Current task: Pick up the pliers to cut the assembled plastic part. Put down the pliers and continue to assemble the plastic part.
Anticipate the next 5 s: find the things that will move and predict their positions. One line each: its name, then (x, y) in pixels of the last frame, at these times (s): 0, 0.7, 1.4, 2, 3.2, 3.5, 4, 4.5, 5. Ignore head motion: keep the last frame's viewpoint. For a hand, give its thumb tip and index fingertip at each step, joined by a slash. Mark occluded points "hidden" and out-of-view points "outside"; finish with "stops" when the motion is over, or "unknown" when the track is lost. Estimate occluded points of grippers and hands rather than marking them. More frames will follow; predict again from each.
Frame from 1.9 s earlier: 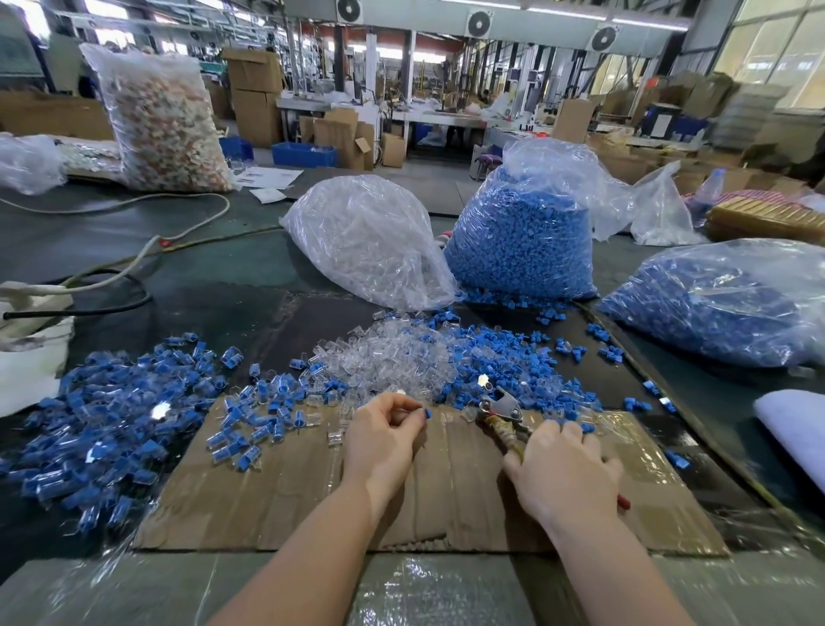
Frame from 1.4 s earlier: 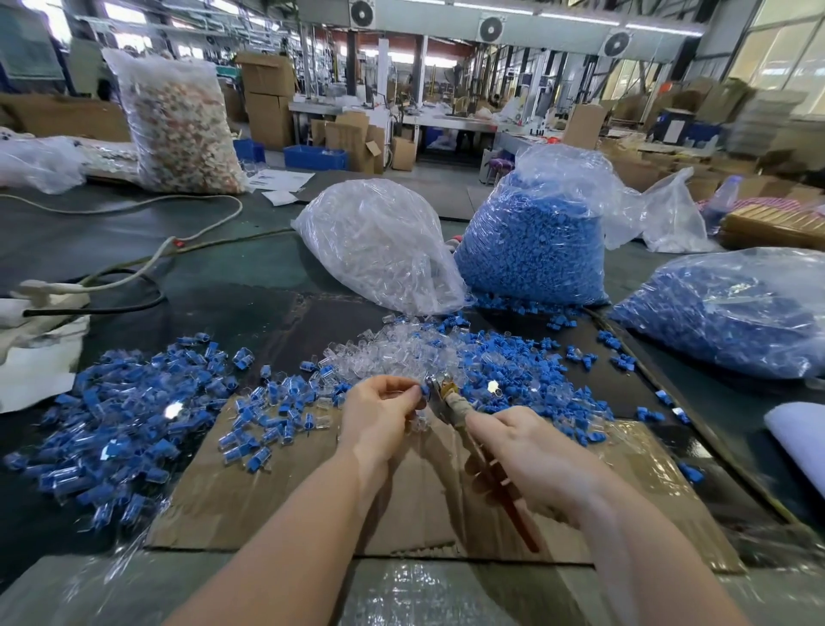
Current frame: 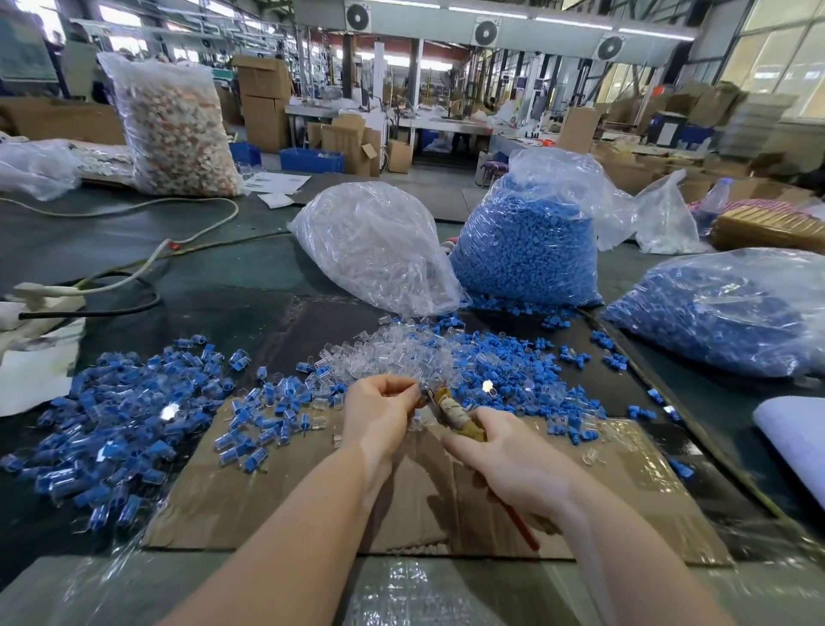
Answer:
pliers with red and taped handles: (472, 434) (511, 447) (553, 464) stops
small blue and clear plastic part: hidden hidden hidden hidden hidden hidden (466, 434) (466, 440) (446, 436)
left hand: (416, 390)/(422, 384) (307, 386)/(306, 371) (431, 405)/(412, 361) (437, 414)/(426, 374) (449, 432)/(432, 379) (450, 435)/(435, 387) (429, 429)/(436, 410) (441, 429)/(442, 405) (435, 434)/(434, 425)
right hand: (436, 428)/(452, 440) (485, 443)/(518, 417) (512, 403)/(518, 390) (518, 395)/(520, 364) (464, 433)/(445, 405) (481, 433)/(467, 410) (478, 435)/(468, 435) (473, 448)/(467, 439) (461, 445)/(456, 444)

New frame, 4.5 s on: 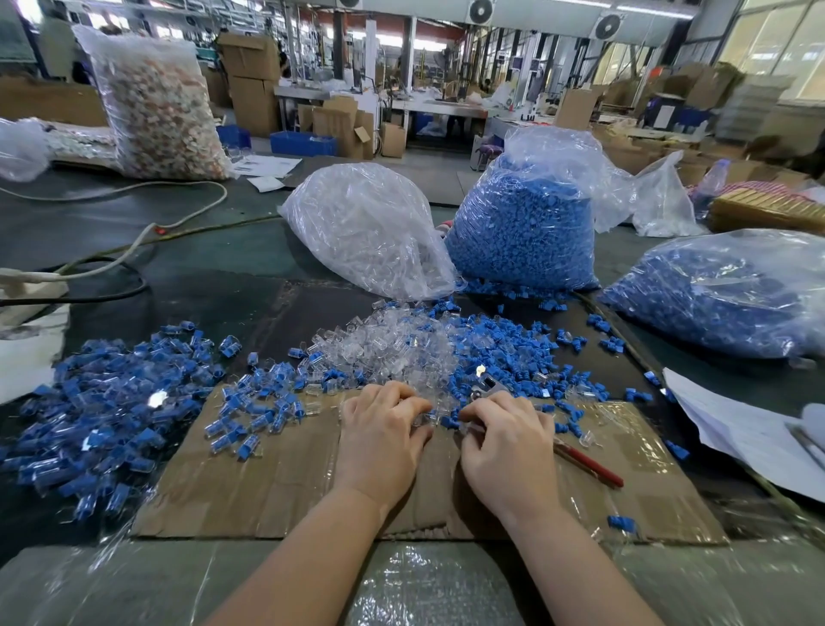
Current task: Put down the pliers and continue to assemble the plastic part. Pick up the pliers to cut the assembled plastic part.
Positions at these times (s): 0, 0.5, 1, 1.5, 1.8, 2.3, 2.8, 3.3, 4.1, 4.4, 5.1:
pliers with red and taped handles: (559, 452) (559, 452) (559, 452) (559, 452) (559, 452) (559, 452) (559, 452) (559, 452) (559, 452) (511, 438) (477, 408)
small blue and clear plastic part: (462, 425) (441, 421) (447, 424) (439, 422) (437, 415) (440, 413) (433, 417) (431, 416) (432, 417) (428, 397) (419, 374)
left hand: (436, 414)/(438, 390) (431, 419)/(430, 410) (388, 389)/(386, 398) (433, 425)/(433, 431) (422, 412)/(431, 399) (429, 416)/(434, 410) (426, 418)/(435, 411) (422, 411)/(439, 408) (429, 411)/(436, 412) (424, 391)/(431, 393) (412, 367)/(417, 367)
right hand: (469, 433)/(462, 423) (456, 430)/(451, 429) (458, 444)/(451, 425) (452, 426)/(448, 427) (455, 434)/(449, 426) (447, 416)/(443, 412) (441, 428)/(448, 437) (433, 423)/(431, 412) (439, 421)/(446, 400) (481, 436)/(534, 402) (465, 399)/(483, 435)

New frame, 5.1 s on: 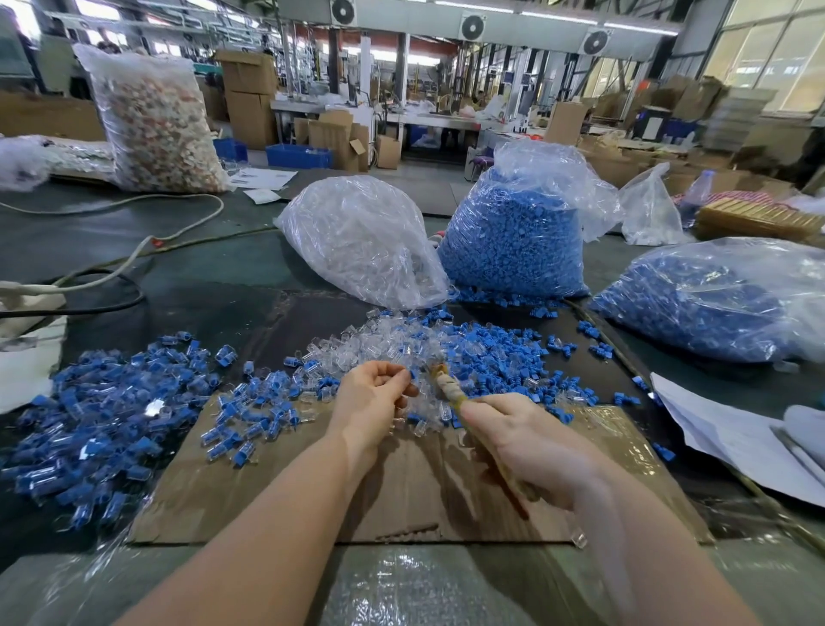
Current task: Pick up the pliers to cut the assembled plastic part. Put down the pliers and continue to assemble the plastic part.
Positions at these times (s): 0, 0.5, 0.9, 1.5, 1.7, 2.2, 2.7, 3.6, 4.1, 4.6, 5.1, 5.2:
pliers with red and taped handles: (464, 410) (478, 414) (475, 414) (456, 420) (457, 420) (503, 415) (510, 426) (532, 451) stops
small blue and clear plastic part: hidden hidden hidden hidden hidden hidden hidden hidden (445, 418) (442, 425) (430, 421) (429, 420)
left hand: (404, 373)/(409, 373) (408, 379)/(414, 375) (416, 380)/(418, 363) (400, 375)/(401, 367) (402, 379)/(402, 373) (316, 358)/(320, 357) (322, 376)/(319, 365) (461, 427)/(463, 422) (399, 418)/(407, 406) (402, 428)/(411, 400) (410, 427)/(416, 423) (412, 424)/(417, 426)
right hand: (455, 404)/(473, 439) (476, 452)/(455, 430) (482, 451)/(461, 435) (454, 440)/(455, 435) (456, 433)/(456, 438) (490, 426)/(499, 420) (491, 423)/(527, 385) (471, 413)/(460, 415) (446, 416)/(437, 408) (449, 419)/(443, 419) (434, 418)/(436, 424) (435, 420)/(435, 426)

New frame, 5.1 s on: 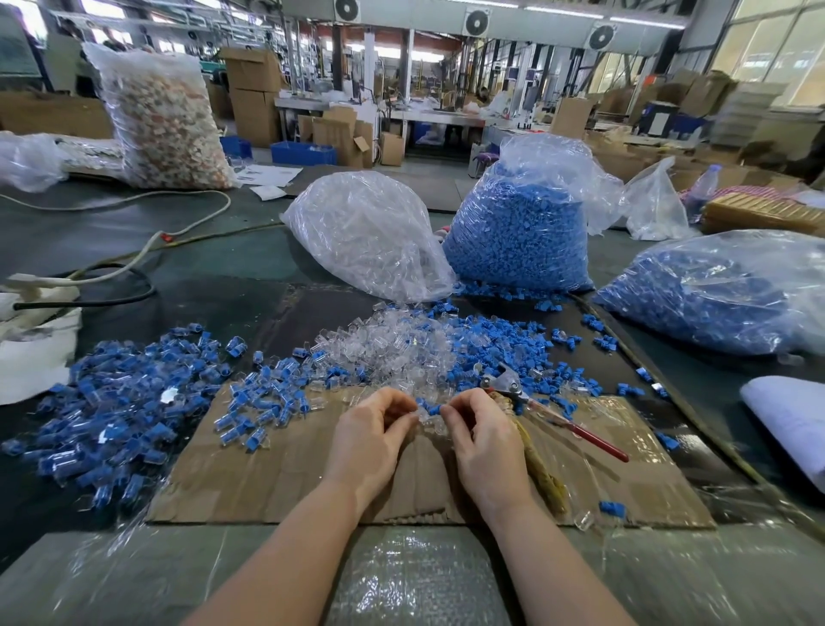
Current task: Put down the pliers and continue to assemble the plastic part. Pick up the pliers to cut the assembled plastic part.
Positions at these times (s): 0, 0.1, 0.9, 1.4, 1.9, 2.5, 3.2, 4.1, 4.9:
pliers with red and taped handles: (535, 431) (535, 431) (535, 431) (535, 431) (535, 431) (535, 431) (535, 431) (508, 392) (456, 388)
small blue and clear plastic part: (436, 409) (435, 408) (426, 411) (427, 413) (426, 416) (422, 415) (422, 412) (414, 374) (409, 362)
left hand: (416, 415)/(422, 411) (418, 413)/(423, 413) (419, 412)/(422, 410) (421, 414)/(427, 413) (420, 412)/(426, 411) (417, 414)/(424, 411) (421, 416)/(422, 413) (408, 374)/(409, 372) (399, 360)/(402, 361)
right hand: (440, 406)/(442, 412) (441, 408)/(441, 414) (435, 417)/(442, 424) (426, 419)/(435, 422) (425, 427)/(424, 410) (419, 424)/(422, 412) (423, 424)/(424, 408) (507, 410)/(523, 390) (452, 425)/(444, 420)

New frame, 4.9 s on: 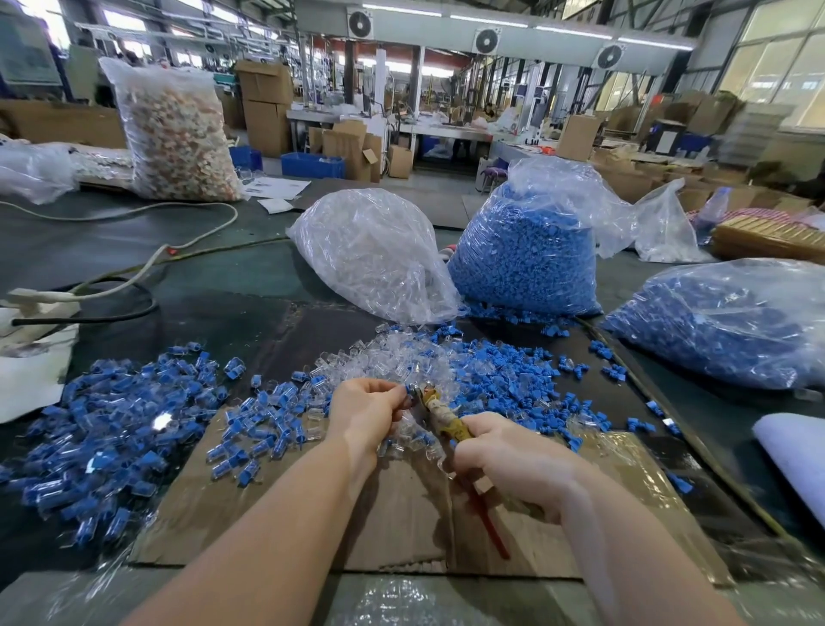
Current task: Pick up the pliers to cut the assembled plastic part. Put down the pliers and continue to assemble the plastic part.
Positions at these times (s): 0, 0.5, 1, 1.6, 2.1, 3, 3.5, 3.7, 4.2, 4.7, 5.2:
pliers with red and taped handles: (459, 439) (456, 440) (500, 438) (504, 445) (536, 459) stops
small blue and clear plastic part: hidden hidden hidden hidden hidden (446, 431) (441, 431) (434, 435) stops
left hand: (400, 389)/(403, 390) (399, 389)/(400, 391) (293, 381)/(295, 375) (335, 408)/(326, 411) (399, 423)/(402, 413) (425, 428)/(431, 411) (426, 432)/(433, 429) (423, 434)/(428, 424) (425, 438)/(434, 433) (421, 435)/(432, 432) (425, 434)/(428, 429)
right hand: (453, 463)/(446, 458) (453, 453)/(452, 459) (487, 437)/(512, 393) (485, 440)/(523, 404) (476, 420)/(461, 425) (452, 439)/(444, 428) (448, 435)/(445, 435) (439, 439)/(442, 447) (433, 449)/(440, 458) (435, 451)/(428, 430) (449, 443)/(454, 414)

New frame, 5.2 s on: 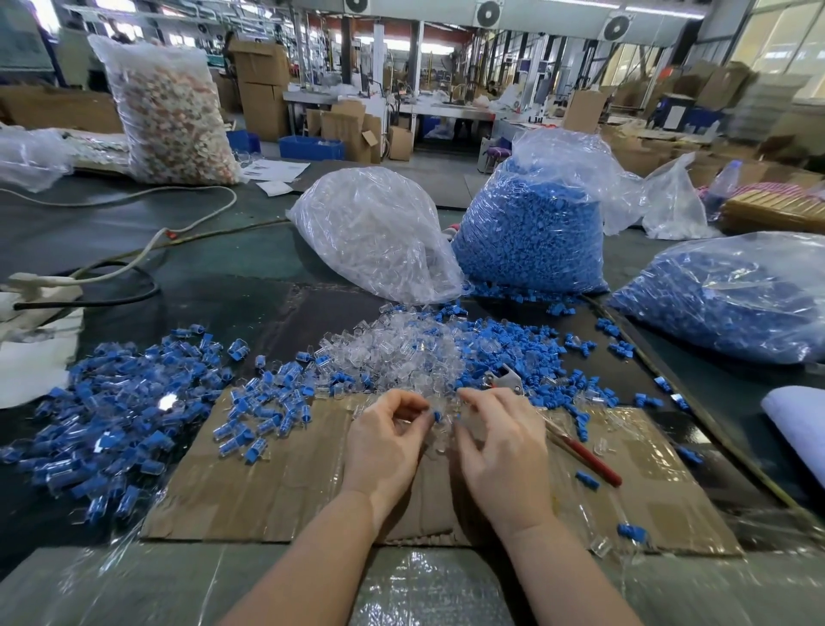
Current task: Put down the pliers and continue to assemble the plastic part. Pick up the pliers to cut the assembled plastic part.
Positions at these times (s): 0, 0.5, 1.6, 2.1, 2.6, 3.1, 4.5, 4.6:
pliers with red and taped handles: (552, 436) (518, 420) (454, 423) (454, 427) (513, 418) (519, 428) (544, 435) (544, 435)
small blue and clear plastic part: (434, 416) (428, 404) (407, 379) (406, 381) hidden hidden hidden hidden
left hand: (431, 412)/(433, 407) (425, 402)/(425, 397) (403, 376)/(403, 374) (400, 377)/(402, 374) (306, 379)/(314, 372) (422, 409)/(425, 400) (430, 409)/(430, 408) (430, 409)/(430, 405)
right hand: (455, 421)/(460, 392) (513, 420)/(539, 421) (464, 451)/(455, 442) (457, 446)/(460, 449) (505, 424)/(531, 376) (502, 423)/(529, 384) (444, 417)/(456, 422) (444, 413)/(456, 417)

